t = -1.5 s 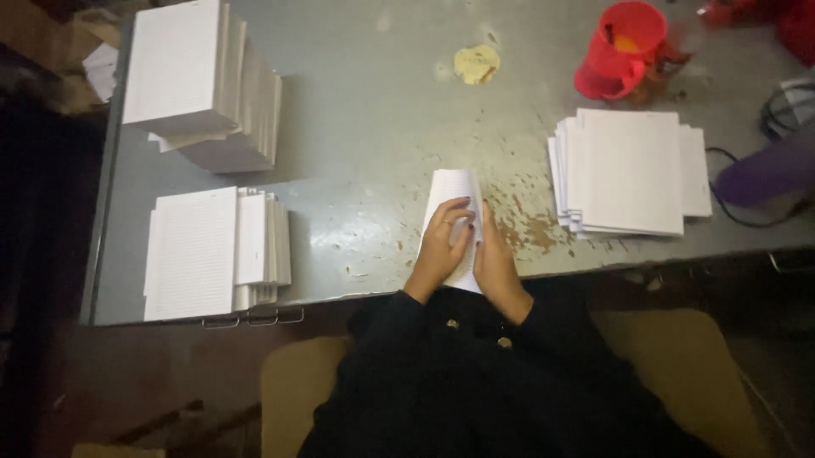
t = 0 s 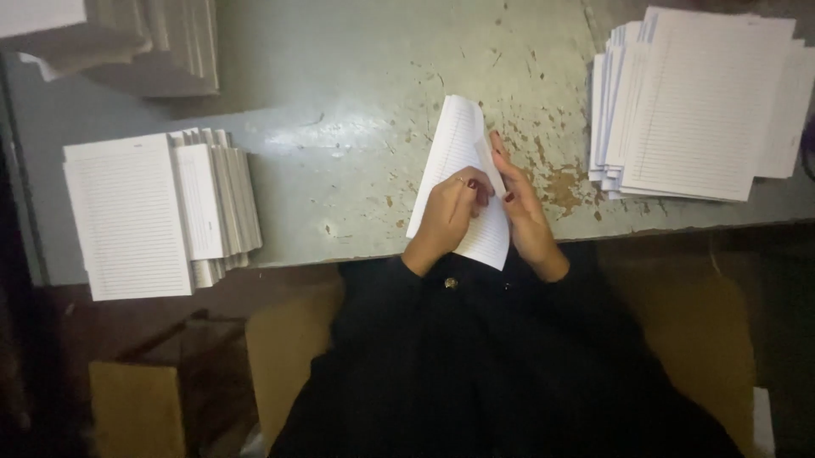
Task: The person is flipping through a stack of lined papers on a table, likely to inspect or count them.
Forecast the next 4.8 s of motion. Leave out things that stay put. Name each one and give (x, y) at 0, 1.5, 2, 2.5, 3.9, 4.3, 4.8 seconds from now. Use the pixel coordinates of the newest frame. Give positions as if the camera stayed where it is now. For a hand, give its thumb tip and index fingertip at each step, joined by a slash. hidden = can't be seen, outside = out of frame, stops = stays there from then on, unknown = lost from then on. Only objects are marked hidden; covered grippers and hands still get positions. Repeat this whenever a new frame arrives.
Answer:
stack of lined papers: (461, 176) (470, 161) stops
left hand: (472, 178)/(490, 197) (490, 178)/(495, 173) (490, 177)/(496, 172) (489, 176)/(496, 174) (492, 173)/(495, 163) (491, 172)/(495, 164) (479, 173)/(473, 139)
right hand: (508, 191)/(491, 150) (496, 189)/(529, 151) (500, 193)/(531, 153) (505, 196)/(532, 156) (495, 187)/(522, 146) stops

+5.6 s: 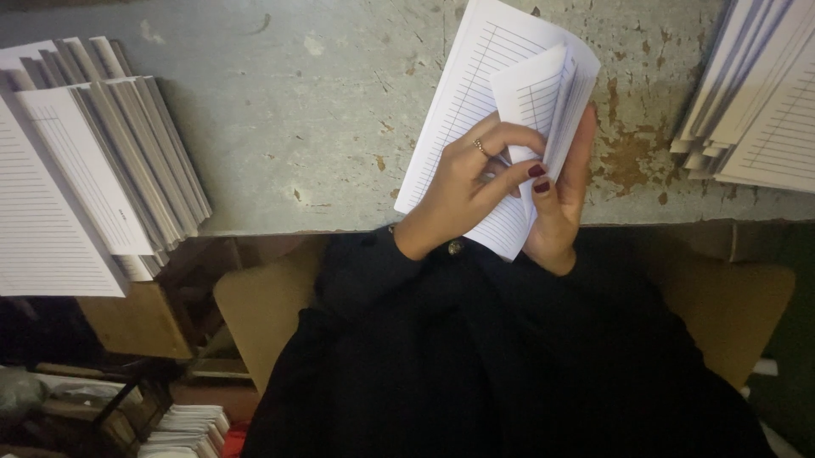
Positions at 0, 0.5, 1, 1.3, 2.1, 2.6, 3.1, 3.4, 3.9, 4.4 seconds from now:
left hand: (536, 164)/(544, 145) (526, 158)/(543, 145) (538, 164)/(544, 143) (537, 163)/(543, 144) (537, 163)/(550, 150) (541, 165)/(546, 151) (546, 166)/(546, 149) (542, 165)/(546, 148) (526, 159)/(520, 96) (549, 167)/(550, 147)

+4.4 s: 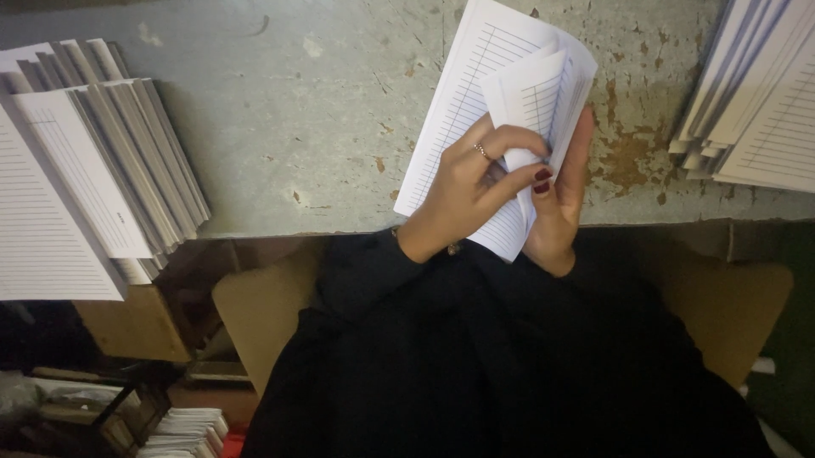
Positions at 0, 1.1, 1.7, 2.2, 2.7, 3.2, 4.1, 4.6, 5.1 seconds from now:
left hand: (547, 168)/(548, 148) (519, 158)/(538, 135) (544, 167)/(547, 151) (522, 159)/(532, 110) (548, 168)/(549, 147) (543, 167)/(544, 147) (527, 162)/(541, 148) (549, 166)/(550, 144) (540, 164)/(543, 133)

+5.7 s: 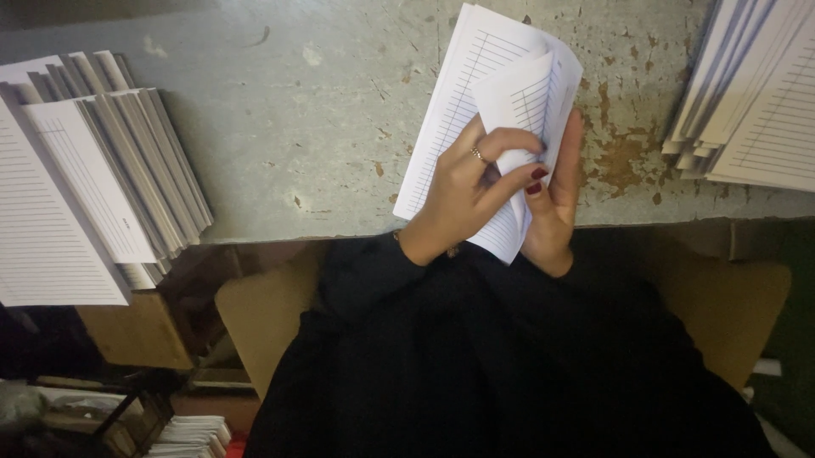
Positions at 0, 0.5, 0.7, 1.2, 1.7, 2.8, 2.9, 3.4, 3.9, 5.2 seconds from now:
stack of lined papers: (492, 130) (492, 131) (493, 130) (458, 154) (438, 267) (494, 263) (498, 242) (483, 193) (499, 228) (485, 162)
thin bundle of lined papers: hidden hidden hidden (554, 155) (516, 182) (705, 155) outside (739, 89) stops
left hand: (542, 170)/(543, 146) (543, 167)/(544, 147) (539, 166)/(542, 146) (493, 162)/(496, 153) (439, 235)/(348, 167) (460, 242)/(479, 191) (485, 230)/(510, 199) (488, 186)/(503, 158) (498, 245)/(521, 230) (504, 173)/(520, 142)
right hand: (535, 180)/(580, 119) (536, 181)/(581, 119) (534, 180)/(581, 119) (543, 206)/(578, 142) (525, 221)/(534, 195) (741, 243)/(758, 191) outside outside (525, 242)/(517, 234) (494, 200)/(531, 131)

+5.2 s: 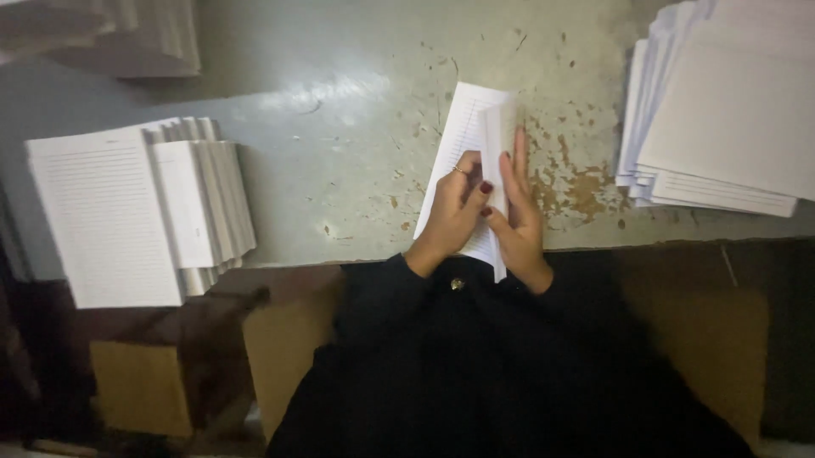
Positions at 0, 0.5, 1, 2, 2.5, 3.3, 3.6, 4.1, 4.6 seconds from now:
stack of lined papers: (474, 176) (480, 158) stops
left hand: (488, 181)/(499, 164) (499, 186)/(500, 156) (500, 183)/(502, 154) (496, 182)/(503, 157) (483, 168)/(479, 132) (496, 176)/(501, 160) (496, 175)/(502, 161) (492, 177)/(496, 156) (499, 179)/(499, 155)
right hand: (482, 203)/(504, 150) (498, 208)/(534, 161) (505, 212)/(538, 162) (508, 209)/(539, 159) (502, 203)/(533, 152) stops

